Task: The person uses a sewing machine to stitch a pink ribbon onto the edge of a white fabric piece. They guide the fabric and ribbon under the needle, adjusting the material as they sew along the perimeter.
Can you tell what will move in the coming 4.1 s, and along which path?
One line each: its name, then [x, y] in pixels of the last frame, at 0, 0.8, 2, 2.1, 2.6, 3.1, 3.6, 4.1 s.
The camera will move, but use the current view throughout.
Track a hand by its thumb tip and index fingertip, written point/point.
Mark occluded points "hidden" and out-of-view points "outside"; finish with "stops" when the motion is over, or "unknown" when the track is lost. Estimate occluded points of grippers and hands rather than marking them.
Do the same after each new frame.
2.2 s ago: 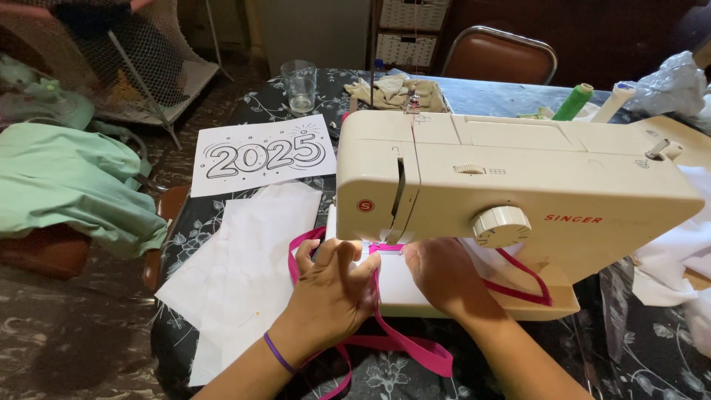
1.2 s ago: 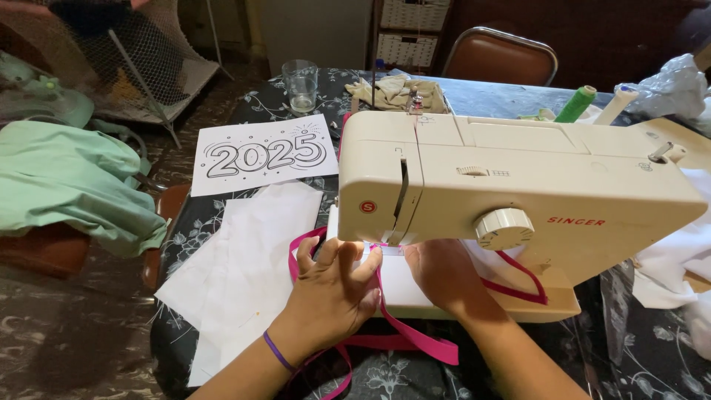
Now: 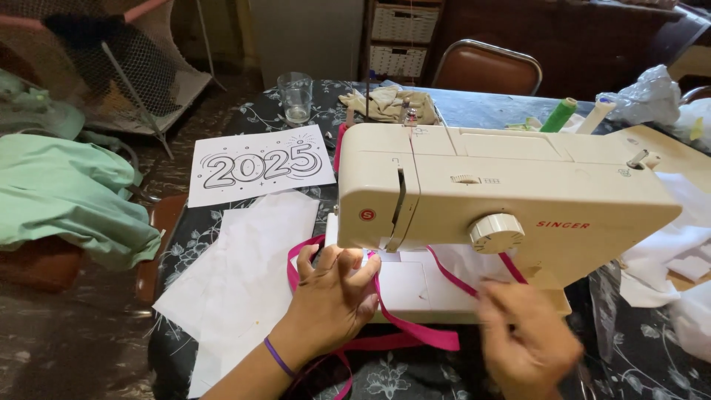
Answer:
white fabric piece with pink ribbon trim: [375, 254] [372, 254] [371, 250] [371, 251] [369, 248] [332, 229] [331, 224] [329, 223]
left hand: [371, 295]/[375, 262] [374, 297]/[376, 263] [353, 207]/[356, 206] [353, 206]/[355, 206] [341, 215]/[344, 221] [330, 253]/[323, 263] stops
right hand: [486, 294]/[483, 288] [654, 256]/[663, 258] [430, 228]/[430, 239] [431, 221]/[433, 230] [413, 265]/[422, 244] [414, 244]/[409, 256] [412, 231]/[411, 239] [406, 255]/[415, 278]

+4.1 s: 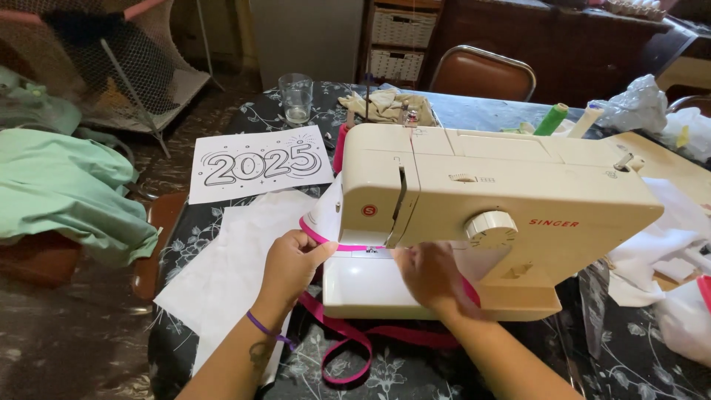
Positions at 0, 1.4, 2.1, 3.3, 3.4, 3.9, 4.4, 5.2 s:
white fabric piece with pink ribbon trim: [327, 222] [329, 218] [325, 215] [293, 300] [295, 300] [285, 303] stops
left hand: [331, 250]/[320, 259] [367, 279]/[357, 264] [299, 222]/[311, 206] [394, 330]/[383, 338] [396, 329]/[387, 335] [361, 281]/[358, 266] [369, 293]/[363, 251] [368, 294]/[361, 248]
right hand: [401, 255]/[410, 278] [392, 264]/[398, 260] [425, 246]/[425, 252] [415, 241]/[426, 248] [413, 240]/[422, 244] [404, 298]/[397, 301] [353, 342]/[345, 355] [355, 341]/[351, 355]

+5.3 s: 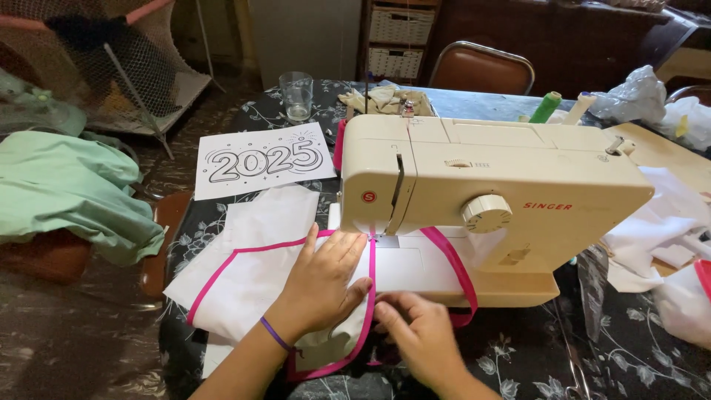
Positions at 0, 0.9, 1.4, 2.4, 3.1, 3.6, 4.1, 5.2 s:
right hand: [379, 306]/[372, 304] [437, 237]/[435, 241] [451, 251]/[436, 243] [627, 167]/[612, 162] [424, 235]/[427, 222] [404, 235]/[395, 248] [378, 331]/[366, 331] [366, 358]/[367, 373]

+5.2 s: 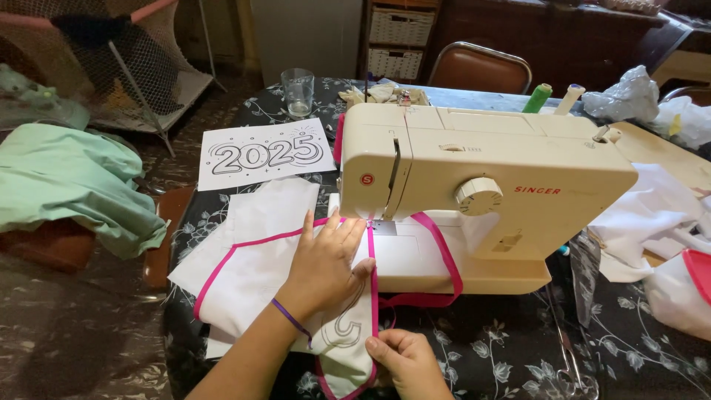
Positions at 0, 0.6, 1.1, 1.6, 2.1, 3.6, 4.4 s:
white fabric piece with pink ribbon trim: [287, 278] [288, 275] [287, 270] [287, 265] [287, 260] [288, 254] [288, 248]
left hand: [374, 260]/[362, 222] [377, 255]/[362, 222] [376, 248]/[356, 231] [364, 239]/[351, 234] [369, 232]/[356, 206] [369, 271]/[366, 229] [374, 259]/[364, 227]
right hand: [367, 340]/[368, 355] [368, 339]/[365, 347] [368, 338]/[363, 344] [369, 338]/[363, 341] [368, 335]/[363, 340] [368, 331]/[366, 341] [370, 327]/[365, 334]

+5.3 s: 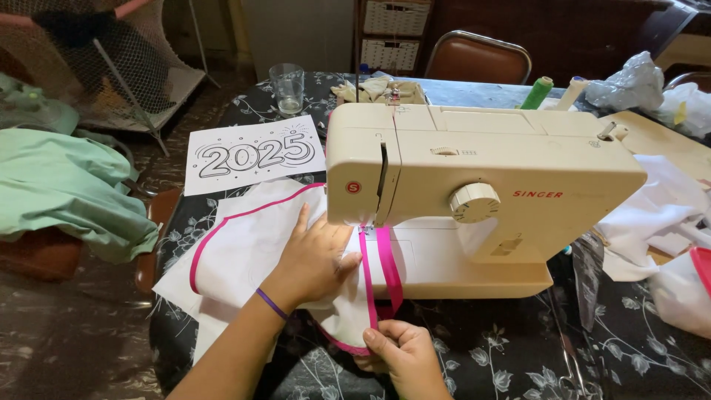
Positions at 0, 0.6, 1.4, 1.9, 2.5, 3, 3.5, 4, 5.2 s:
white fabric piece with pink ribbon trim: [276, 251] [278, 244] [279, 237] [279, 235] [287, 233] [287, 231] [285, 227] [285, 224] [281, 221]
left hand: [360, 252]/[348, 243] [347, 239]/[346, 244] [343, 230]/[351, 217] [344, 221]/[353, 199] [357, 312]/[368, 287] [353, 301]/[366, 280] [352, 290]/[366, 270] [353, 288]/[366, 266] [357, 293]/[362, 256]
right hand: [363, 332]/[358, 335] [365, 326]/[360, 332] [365, 318]/[362, 328] [362, 311]/[360, 322] [364, 304]/[362, 319] [361, 297]/[358, 310] [378, 298]/[381, 290] [374, 283]/[373, 258] [395, 294]/[423, 258]

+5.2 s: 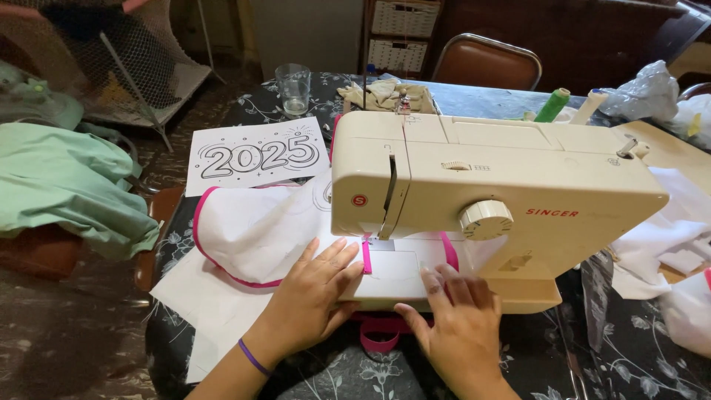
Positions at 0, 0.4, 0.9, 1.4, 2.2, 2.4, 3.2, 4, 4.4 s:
white fabric piece with pink ribbon trim: [280, 229] [279, 225] [279, 222] [278, 219] [276, 215] [275, 215] [271, 210] [284, 304] [279, 304]
left hand: [356, 305]/[362, 267] [358, 305]/[361, 259] [358, 313]/[358, 250] [365, 317]/[358, 243] [364, 316]/[355, 239] [361, 321]/[352, 240] [303, 253]/[298, 234] [356, 376]/[348, 382] [362, 292]/[363, 261]
right hand: [395, 307]/[425, 271] [363, 324]/[382, 275] [366, 326]/[385, 272] [365, 328]/[387, 271] [388, 289]/[400, 251] [410, 244]/[416, 242] [416, 220]/[415, 231] [412, 214]/[412, 223] [413, 214]/[412, 222]

